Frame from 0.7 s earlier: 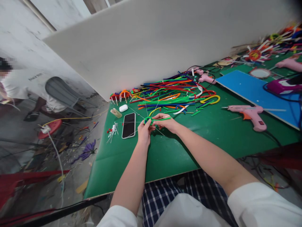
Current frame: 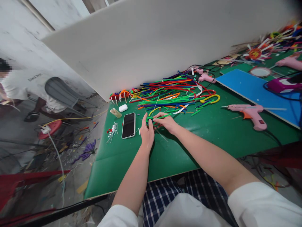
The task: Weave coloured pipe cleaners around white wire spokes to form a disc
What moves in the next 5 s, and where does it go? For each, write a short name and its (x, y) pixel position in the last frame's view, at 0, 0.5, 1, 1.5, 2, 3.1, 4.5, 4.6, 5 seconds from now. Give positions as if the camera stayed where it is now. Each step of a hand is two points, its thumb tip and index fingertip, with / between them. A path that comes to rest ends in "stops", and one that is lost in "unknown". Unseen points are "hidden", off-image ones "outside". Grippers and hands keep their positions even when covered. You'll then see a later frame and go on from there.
green pipe cleaner disc with white wire spokes: (151, 122) (155, 120) (155, 123) (155, 124) (155, 124) (157, 119) (155, 121) (154, 121) (160, 114)
left hand: (152, 120)/(148, 114) (159, 125)/(152, 113) (152, 120)/(153, 116) (153, 121)/(154, 119) (154, 122)/(155, 119) (156, 122)/(156, 121) (157, 123)/(161, 127) (158, 124)/(160, 128) (150, 120)/(153, 119)
right hand: (154, 120)/(154, 118) (156, 115)/(156, 115) (156, 117)/(155, 117) (155, 119)/(156, 119) (155, 119)/(157, 119) (159, 113)/(160, 114) (155, 116)/(156, 118) (155, 116)/(156, 118) (161, 109)/(162, 111)

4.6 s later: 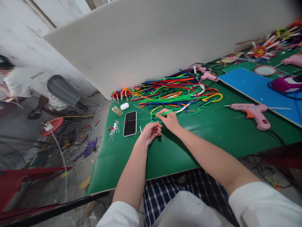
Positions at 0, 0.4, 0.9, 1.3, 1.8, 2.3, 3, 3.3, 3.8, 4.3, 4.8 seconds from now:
green pipe cleaner disc with white wire spokes: (156, 119) (162, 113) (159, 124) (156, 123) stops
left hand: (159, 122)/(162, 126) (152, 119)/(155, 117) (160, 121)/(160, 120) (158, 121)/(157, 120) stops
right hand: (156, 115)/(157, 116) (163, 108)/(164, 109) (156, 119)/(157, 120) (157, 116)/(157, 118) (157, 117)/(157, 118) (157, 117)/(159, 118) (159, 119)/(157, 119) (158, 120)/(156, 119) (156, 120)/(156, 118) stops

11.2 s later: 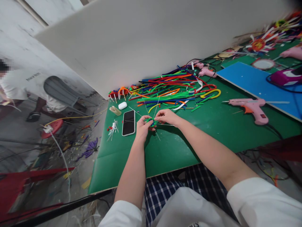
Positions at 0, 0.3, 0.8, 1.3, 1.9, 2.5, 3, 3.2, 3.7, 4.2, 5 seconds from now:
left hand: (154, 120)/(151, 118) (151, 119)/(149, 117) (153, 120)/(151, 118) (154, 120)/(152, 118) (155, 121)/(153, 119) (160, 123)/(156, 120) (159, 122)/(156, 120) (159, 121)/(156, 119) (158, 122)/(155, 119) (158, 124)/(156, 122) (159, 124)/(156, 122)
right hand: (155, 119)/(156, 119) (157, 116)/(155, 113) (155, 117)/(156, 118) (155, 119)/(155, 118) (154, 120)/(155, 119) (156, 124)/(157, 121) (155, 120)/(157, 119) (155, 118)/(158, 118) (156, 119)/(156, 118) (157, 114)/(157, 118) (156, 119)/(159, 119)

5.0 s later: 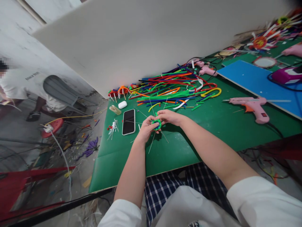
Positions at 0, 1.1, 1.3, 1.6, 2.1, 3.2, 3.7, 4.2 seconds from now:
green pipe cleaner disc with white wire spokes: (157, 124) (153, 121) (154, 120) (153, 119) (151, 119) (153, 121) (155, 118) (158, 116)
left hand: (159, 123)/(156, 121) (155, 120)/(153, 118) (155, 119)/(153, 117) (154, 118)/(152, 116) (152, 117)/(151, 114) (154, 117)/(152, 117) (155, 118)/(154, 114) (154, 117)/(157, 114)
right hand: (156, 118)/(159, 118) (155, 116)/(155, 117) (156, 116)/(155, 116) (156, 116)/(155, 116) (155, 119)/(153, 117) (154, 118)/(155, 118) (156, 114)/(157, 114) (158, 110)/(159, 111)

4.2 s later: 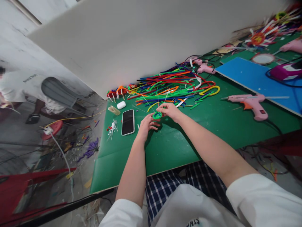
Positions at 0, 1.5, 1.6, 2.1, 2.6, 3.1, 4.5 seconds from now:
green pipe cleaner disc with white wire spokes: (157, 116) (155, 121) (155, 121) (155, 121) (155, 122) (154, 121) (156, 122)
right hand: (156, 110)/(158, 110) (154, 117)/(156, 117) (154, 116)/(156, 117) (155, 118)/(156, 119) (156, 117)/(157, 118) (159, 118)/(154, 115) (158, 118)/(158, 118)

